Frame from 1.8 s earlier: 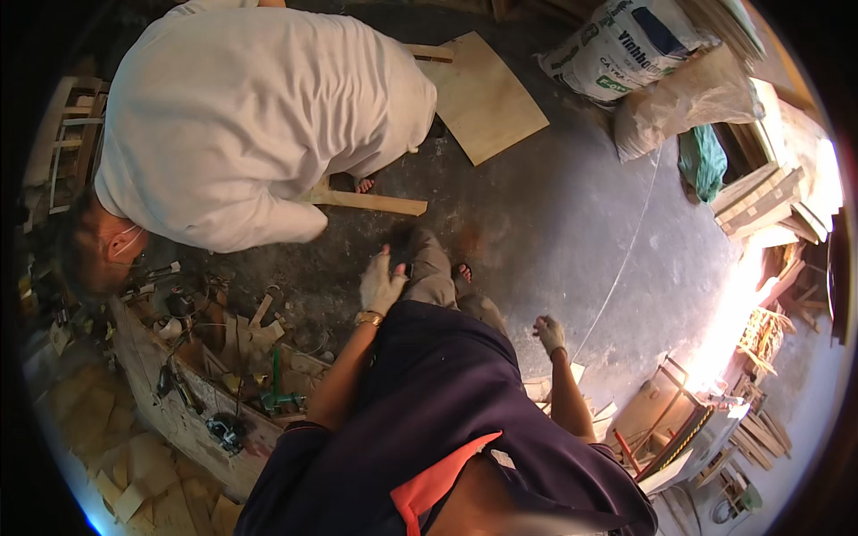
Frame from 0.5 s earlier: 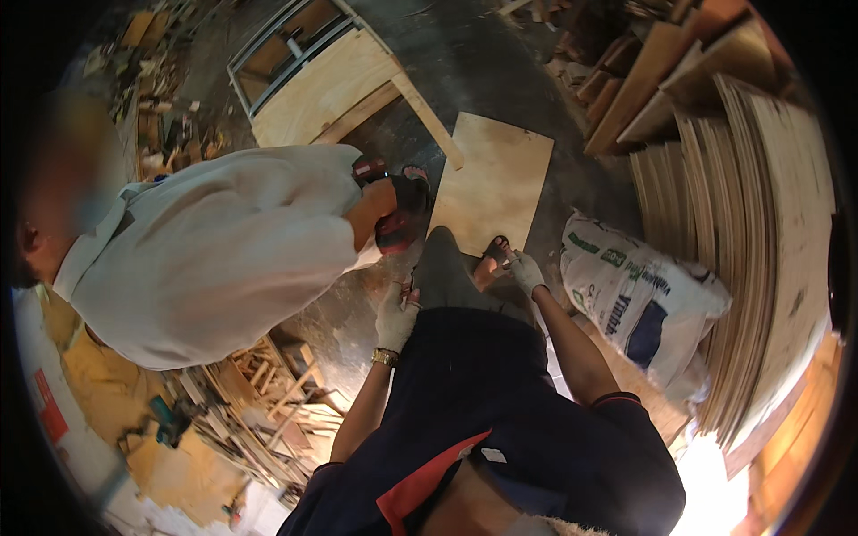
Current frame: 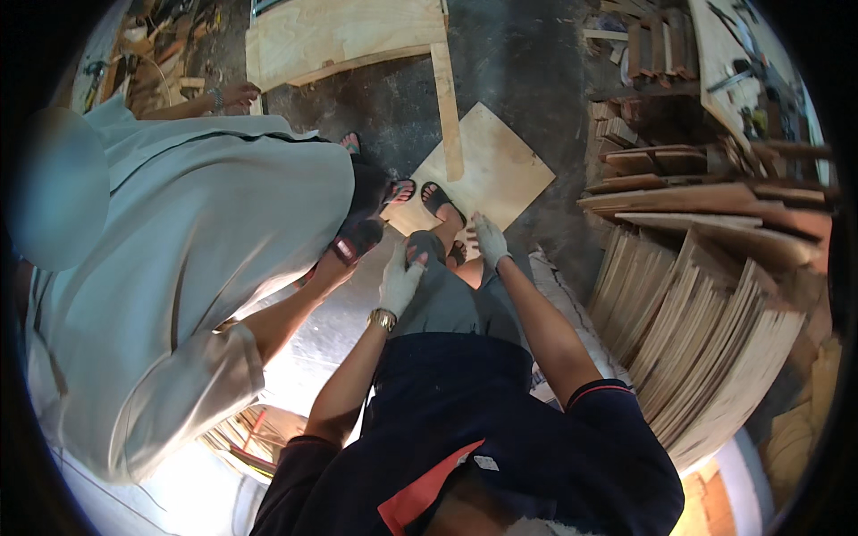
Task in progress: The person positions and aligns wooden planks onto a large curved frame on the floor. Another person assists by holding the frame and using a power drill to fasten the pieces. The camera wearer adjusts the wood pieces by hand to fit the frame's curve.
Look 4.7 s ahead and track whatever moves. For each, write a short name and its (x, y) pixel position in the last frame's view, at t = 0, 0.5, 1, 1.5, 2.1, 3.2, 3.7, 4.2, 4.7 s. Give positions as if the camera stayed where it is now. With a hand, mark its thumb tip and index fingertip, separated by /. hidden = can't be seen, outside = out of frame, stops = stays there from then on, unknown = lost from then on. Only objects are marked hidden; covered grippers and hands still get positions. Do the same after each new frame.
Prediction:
long narrow wooden plank: (446, 110) (446, 110) (427, 95) (430, 87) (428, 92) (422, 67) (413, 56) (422, 77) (435, 90)
left hand: (423, 255)/(407, 238) (443, 206)/(456, 205) (443, 190)/(459, 176) (452, 181)/(471, 177) (462, 170)/(480, 176) (438, 166)/(431, 173) (461, 56)/(442, 67) (455, 47)/(438, 63) (440, 50)/(445, 52)
right hand: (476, 211)/(471, 226) (487, 120)/(478, 134) (460, 105)/(460, 119) (458, 107)/(458, 123) (460, 103)/(461, 120) (450, 123)/(454, 134) (450, 122)/(453, 127) (504, 180)/(496, 174) (500, 190)/(493, 174)

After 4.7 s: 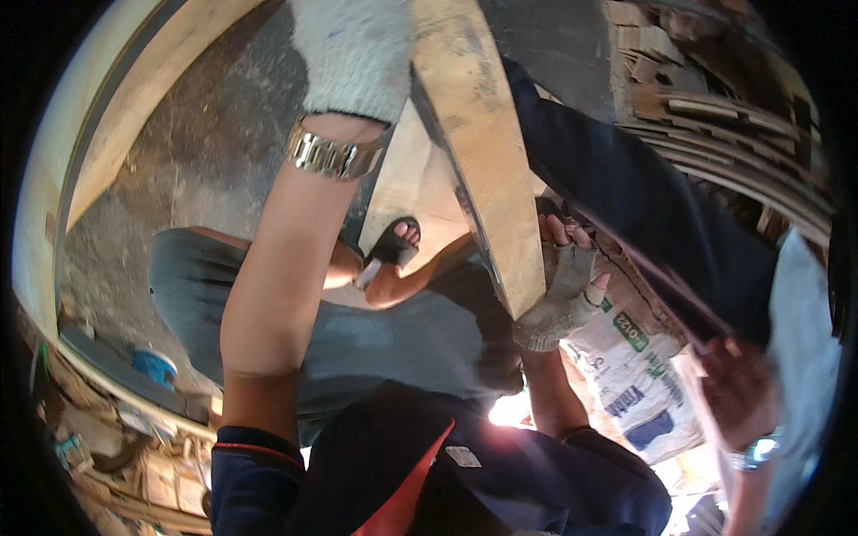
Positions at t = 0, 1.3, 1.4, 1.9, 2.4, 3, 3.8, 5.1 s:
long narrow wooden plank: (466, 114) (491, 105) (485, 105) (492, 73) (492, 63) (513, 47) (527, 44) (519, 51)
long narrow wooden plank: (121, 391) (121, 391) (121, 391) (121, 391) (152, 388) (155, 384) (161, 392) (130, 354)
left hand: outside (395, 68)/(457, 55) (376, 100)/(389, 59) unknown
right hand: (608, 274)/(576, 228) (608, 236)/(577, 211) (599, 225)/(567, 199) (491, 217)/(547, 166) (498, 223)/(551, 172) (518, 220)/(564, 175) (527, 198)/(578, 155) (513, 222)/(564, 175)

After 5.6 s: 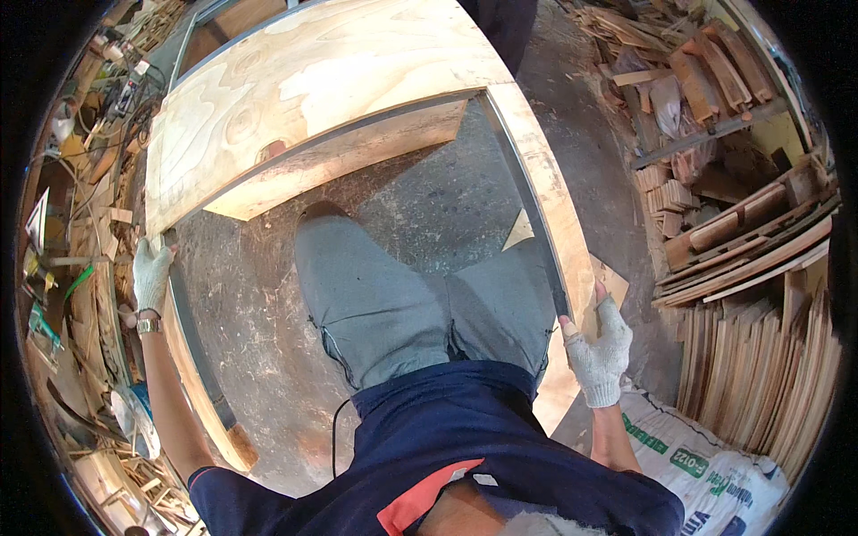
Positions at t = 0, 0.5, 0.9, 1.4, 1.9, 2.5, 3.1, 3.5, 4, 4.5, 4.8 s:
long narrow wooden plank: (555, 198) (556, 203) (557, 198) (546, 202) (547, 207) (561, 233) (563, 216) (563, 212) (560, 233) (553, 238) (549, 227)
long narrow wooden plank: (185, 368) (180, 358) (185, 358) (172, 346) (179, 354) stops
left hand: (166, 247)/(152, 237) (165, 252)/(157, 238) (170, 247)/(162, 244) (165, 245)/(150, 225) (488, 166)/(463, 155) (547, 161)/(539, 155) (502, 145)/(546, 150) (504, 145)/(545, 152) (540, 160)/(535, 159) (531, 160)/(527, 154) (525, 162)/(522, 160)
right hand: (568, 321)/(601, 281) (566, 325)/(599, 283) (569, 318)/(601, 281) (557, 319)/(590, 280) (555, 312)/(588, 273) (659, 349)/(649, 318) (652, 342)/(639, 315) (658, 332)/(641, 310) (647, 331)/(630, 313) (640, 324)/(621, 311) (637, 316)/(615, 311)

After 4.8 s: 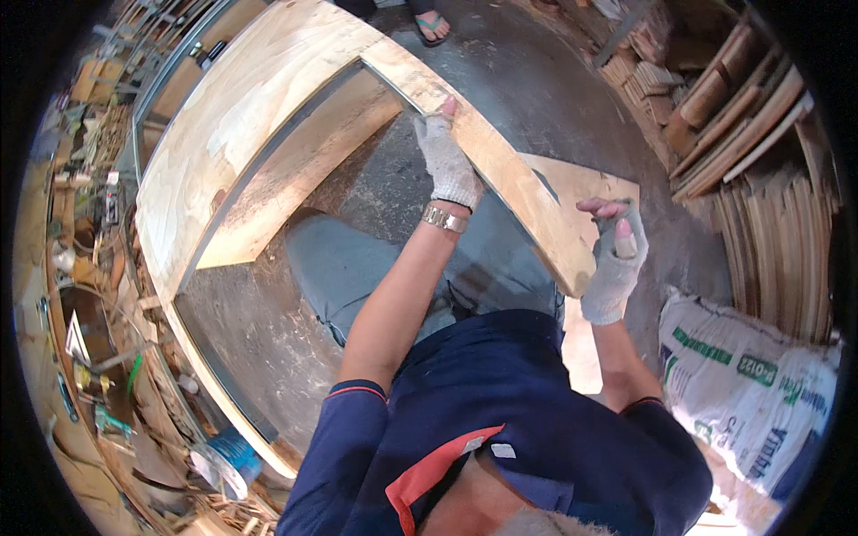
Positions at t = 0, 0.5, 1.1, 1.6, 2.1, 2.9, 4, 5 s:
long narrow wooden plank: (491, 155) (484, 148) (485, 130) (501, 118) (506, 116) (506, 135) (513, 142) (513, 140)
long narrow wooden plank: (214, 389) (214, 389) (214, 389) (237, 401) (236, 402) (229, 392) (240, 402) (232, 395)
left hand: (446, 104)/(448, 103) (348, 70)/(382, 58) (300, 133)/(295, 133) (186, 285)/(173, 298) (185, 288)/(172, 293) stops
right hand: (623, 216)/(599, 218) (607, 216)/(587, 213) (610, 198)/(594, 199) (614, 187)/(597, 189) (619, 185)/(601, 186) (603, 200)/(592, 203) (389, 92)/(421, 41) (404, 81)/(433, 49)

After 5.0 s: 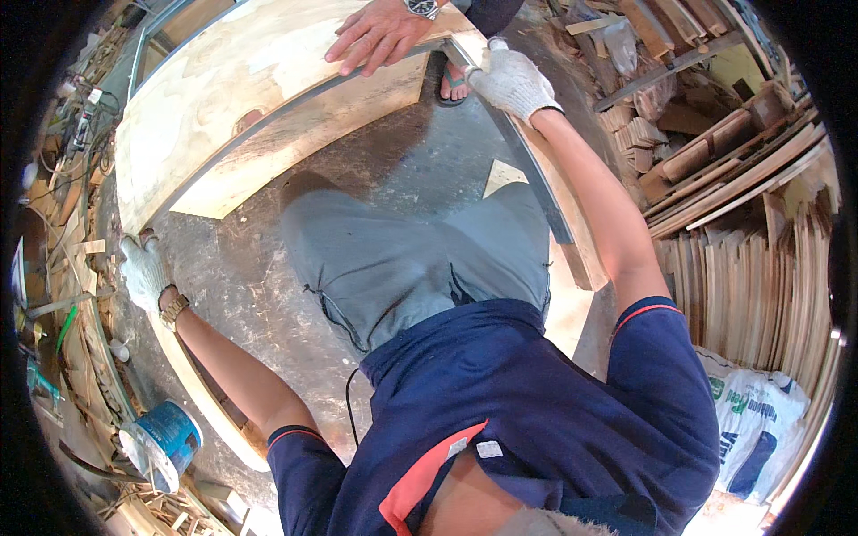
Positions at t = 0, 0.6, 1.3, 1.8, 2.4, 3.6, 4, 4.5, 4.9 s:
long narrow wooden plank: (543, 154) (541, 143) (541, 142) (550, 134) (549, 133) (553, 149) (539, 153) (541, 151) (538, 158)
left hand: (144, 233)/(126, 241) (154, 231)/(137, 239) (152, 232)/(137, 243) (156, 268)/(117, 282) (218, 377)/(191, 385) (163, 232)/(146, 251) (157, 244)/(139, 257) (152, 242)/(135, 259) (149, 244)/(134, 262)
right hand: (466, 73)/(496, 55) (472, 74)/(498, 48) (474, 72)/(496, 43) (475, 65)/(498, 39) (479, 62)/(500, 37) (483, 72)/(505, 52) (476, 78)/(503, 59) (478, 82)/(508, 65) (473, 83)/(499, 67)

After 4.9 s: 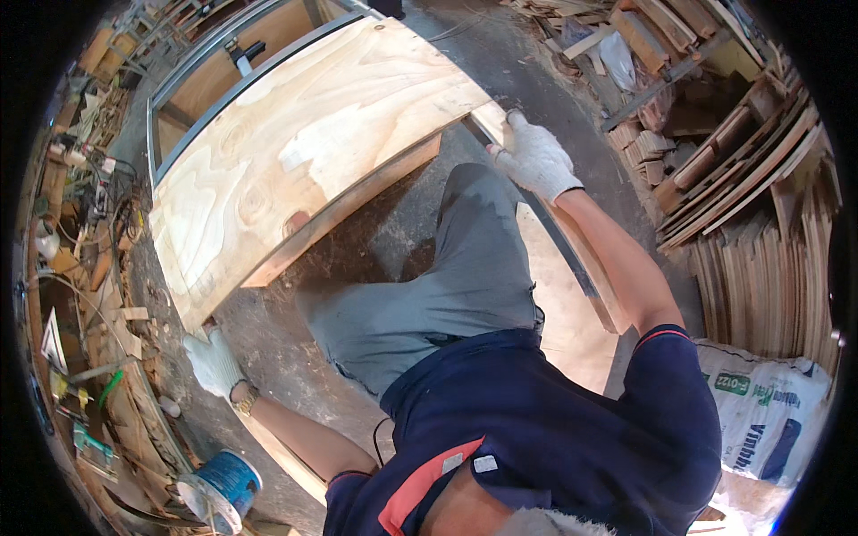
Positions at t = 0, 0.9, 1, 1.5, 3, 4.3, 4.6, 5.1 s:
long narrow wooden plank: (560, 214) (558, 222) (560, 219) (564, 219) (580, 163) (569, 210) stops
long narrow wooden plank: (265, 440) (242, 447) (248, 441) (235, 438) (277, 413) (269, 436) (266, 437) (275, 440)
left hand: (206, 324)/(191, 339) (205, 338)/(188, 348) (204, 337)/(187, 348) (194, 324)/(176, 342) (207, 306)/(189, 320) (219, 324)/(197, 338) (212, 328)/(191, 340) (206, 322)/(173, 332)
right hand: (495, 150)/(514, 127) (495, 165)/(506, 136) (494, 162)/(506, 130) (497, 147)/(511, 126) (507, 116)/(519, 89) (505, 153)/(518, 115) (495, 149)/(493, 104) (494, 156)/(482, 112)

